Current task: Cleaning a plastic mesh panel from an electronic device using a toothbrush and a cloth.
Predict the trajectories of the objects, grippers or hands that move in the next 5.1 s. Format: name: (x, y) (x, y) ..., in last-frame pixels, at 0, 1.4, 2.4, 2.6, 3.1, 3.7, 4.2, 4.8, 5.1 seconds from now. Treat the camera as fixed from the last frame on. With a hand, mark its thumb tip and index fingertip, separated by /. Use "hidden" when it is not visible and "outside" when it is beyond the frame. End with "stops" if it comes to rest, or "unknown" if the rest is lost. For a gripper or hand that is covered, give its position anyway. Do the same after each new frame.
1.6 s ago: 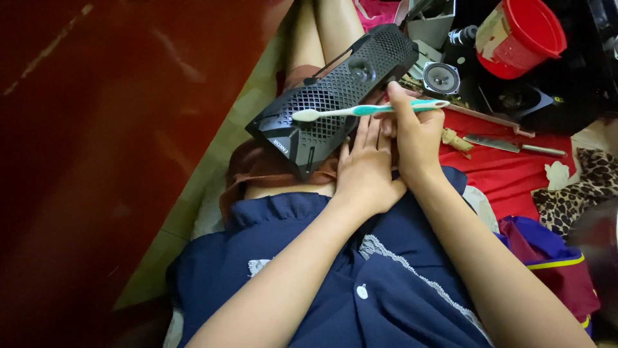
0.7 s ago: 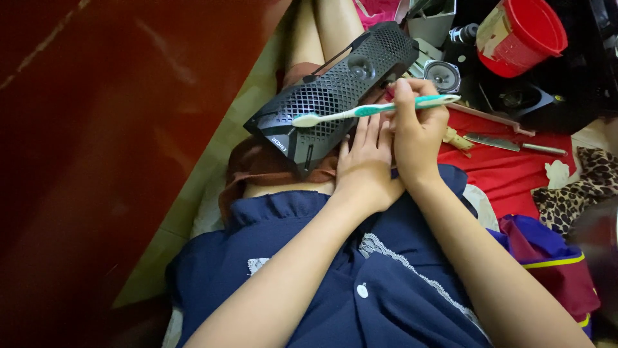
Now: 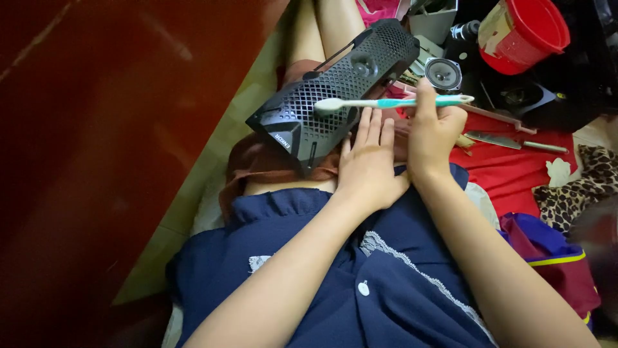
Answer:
white and teal toothbrush: (394, 102) (388, 112) (403, 117) (408, 115) (399, 108) (381, 115) (376, 116) (364, 117) (367, 117)
left hand: (405, 175)/(387, 122) (405, 176)/(386, 123) (412, 173)/(388, 119) (414, 171)/(389, 118) (418, 169)/(387, 122) (414, 174)/(388, 119) (413, 173)/(388, 121) (407, 163)/(389, 118) (378, 141)/(371, 105)
right hand: (423, 82)/(405, 103) (414, 80)/(401, 108) (445, 80)/(414, 103) (447, 89)/(425, 96) (424, 90)/(429, 95) (408, 95)/(410, 100) (404, 96)/(404, 100) (375, 128)/(385, 121) (357, 135)/(359, 131)

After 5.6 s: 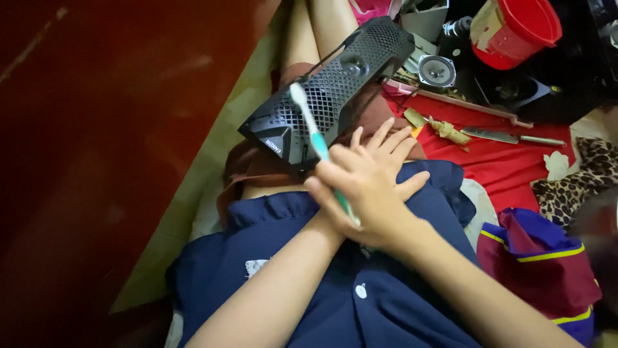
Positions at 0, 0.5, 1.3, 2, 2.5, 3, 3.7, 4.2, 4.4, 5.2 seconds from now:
white and teal toothbrush: (322, 150) (341, 140) (356, 130) (347, 134) (348, 136) (329, 148) (341, 154) (340, 163) (341, 157) (343, 145)
left hand: (425, 172)/(418, 134) (431, 176)/(415, 145) (425, 180)/(419, 145) (426, 184)/(425, 135) (430, 184)/(420, 141) (431, 187)/(421, 147) (424, 181)/(425, 147) (426, 187)/(421, 143) (427, 186)/(419, 148) (427, 183)/(418, 149)
right hand: (320, 180)/(329, 173) (326, 172)/(337, 174) (334, 163)/(343, 173) (329, 171)/(338, 179) (326, 170)/(337, 182) (320, 183)/(331, 192) (311, 191)/(323, 198) (302, 196)/(319, 200) (306, 190)/(323, 196) (321, 169)/(333, 183)

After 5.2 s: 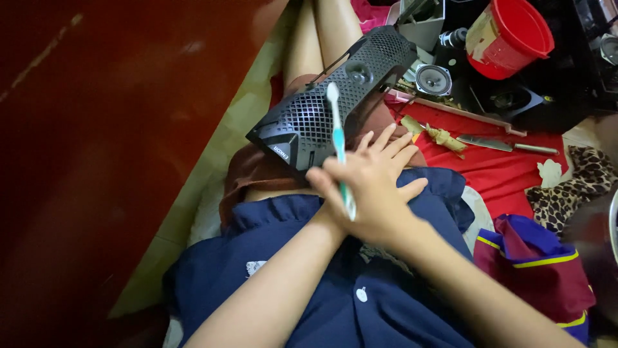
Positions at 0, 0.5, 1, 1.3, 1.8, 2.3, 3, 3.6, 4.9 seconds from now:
black plastic mesh panel: (335, 97) (335, 97) (335, 97) (335, 97) (335, 97) (335, 97) (335, 97) (335, 97) (346, 110)
white and teal toothbrush: (340, 146) (339, 146) (352, 118) (363, 104) (363, 86) (357, 87) outside outside outside
brown cloth: (269, 172) (269, 172) (269, 172) (269, 172) (269, 172) (269, 172) (269, 172) (269, 172) (399, 140)
left hand: (421, 184)/(412, 151) (418, 189)/(415, 143) (418, 190)/(402, 159) (417, 187)/(403, 157) (421, 186)/(409, 156) (420, 189)/(406, 158) (422, 175)/(418, 150) (425, 157)/(426, 156) (345, 73)/(320, 80)
right hand: (318, 170)/(330, 183) (324, 172)/(337, 188) (345, 140)/(356, 158) (354, 123)/(364, 144) (356, 104)/(365, 122) (344, 113)/(352, 121) (615, 191)/(612, 212) (521, 159)/(513, 190) (460, 117)/(435, 119)

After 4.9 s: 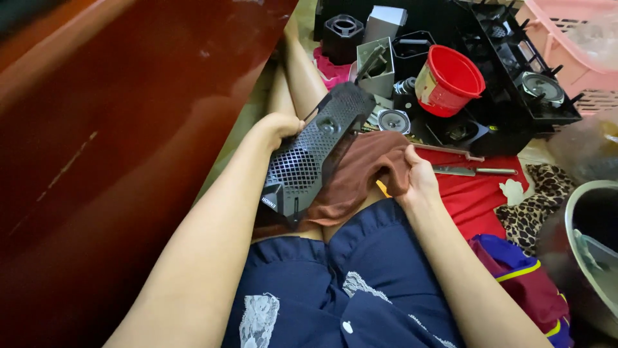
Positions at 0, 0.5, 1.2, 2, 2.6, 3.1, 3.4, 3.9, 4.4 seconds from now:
black plastic mesh panel: (314, 150) (316, 147) (327, 205) (329, 196) (328, 188) (329, 189) (324, 189) stops
brown cloth: (359, 174) (410, 173) (317, 156) (300, 144) (299, 148) (306, 150) (300, 144) (302, 140) (311, 147)
left hand: (307, 119)/(288, 126) (304, 132)/(308, 141) (333, 143)/(347, 126) (319, 165)/(310, 168) (321, 162)/(310, 165) (316, 166)/(309, 166) (319, 165)/(310, 169) (314, 173)/(310, 176) (318, 170)/(305, 175)
right hand: (416, 145)/(395, 148) (523, 161)/(504, 152) (309, 173)/(312, 152) (326, 119)/(325, 110) (337, 100)/(370, 110) (345, 156)/(329, 147) (311, 167)/(303, 147) (341, 123)/(350, 118) (331, 169)/(336, 164)

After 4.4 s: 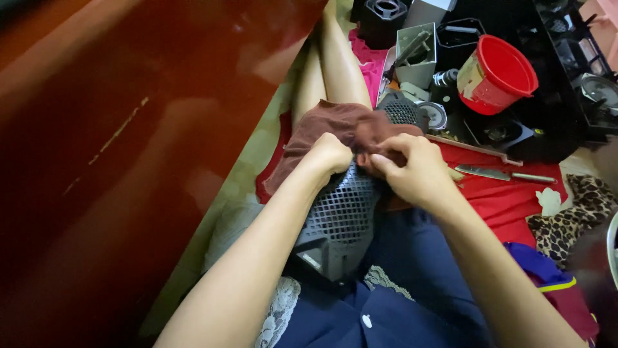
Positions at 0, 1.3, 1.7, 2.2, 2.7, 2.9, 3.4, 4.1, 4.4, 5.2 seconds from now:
black plastic mesh panel: (357, 179) (360, 176) (361, 174) (360, 175) (361, 172) (358, 171) (364, 170) (362, 168) (366, 157) (382, 108)
brown cloth: (352, 130) (369, 142) (382, 147) (384, 147) (356, 123) (352, 117) (324, 118) (344, 111) (377, 141) (383, 157)
left hand: (354, 156)/(338, 160) (355, 149)/(341, 150) (356, 148)/(343, 149) (354, 150)/(339, 151) (350, 151)/(336, 149) (352, 152)/(338, 148) (350, 148)/(343, 145) (343, 145)/(344, 147) (353, 124)/(348, 127) (356, 99)/(346, 113)
right hand: (374, 157)/(379, 151) (394, 171)/(394, 164) (389, 165)/(389, 159) (390, 165)/(391, 158) (387, 139)/(384, 138) (365, 135)/(350, 117) (370, 75)/(371, 85) (384, 122)/(372, 101) (376, 182)/(368, 146) (402, 186)/(388, 152)

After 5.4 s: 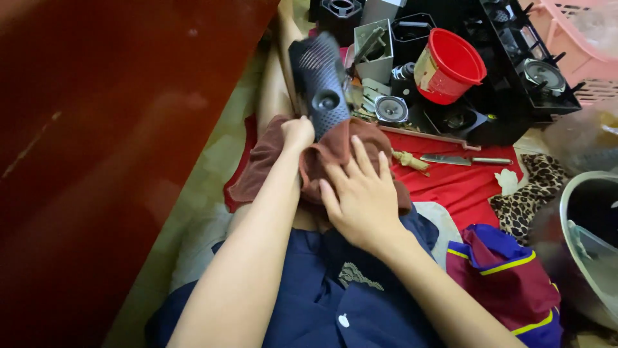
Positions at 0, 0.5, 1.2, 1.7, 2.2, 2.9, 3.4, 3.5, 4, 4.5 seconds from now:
black plastic mesh panel: (331, 116) (320, 121) (312, 117) (310, 116) (301, 115) (304, 127) (306, 123) stops
brown cloth: (330, 157) (304, 130) (330, 181) (340, 177) (313, 120) (291, 105) (328, 113) (329, 114) (336, 123) (334, 117)
left hand: (304, 117)/(303, 130) (294, 124)/(301, 127) (287, 118)/(295, 119) (286, 118)/(295, 118) (282, 118)/(288, 116) (273, 127)/(284, 129) (277, 127)/(290, 126) (278, 127)/(292, 127) (281, 128)/(296, 130) (280, 126)/(291, 121)
right hand: (323, 184)/(319, 154) (305, 125)/(325, 90) (312, 221)/(340, 145) (335, 193)/(361, 153) (311, 116)/(338, 124) (297, 75)/(300, 67) (302, 60)/(315, 83) (303, 59)/(316, 82) (311, 68)/(312, 73) (311, 84)/(312, 86)

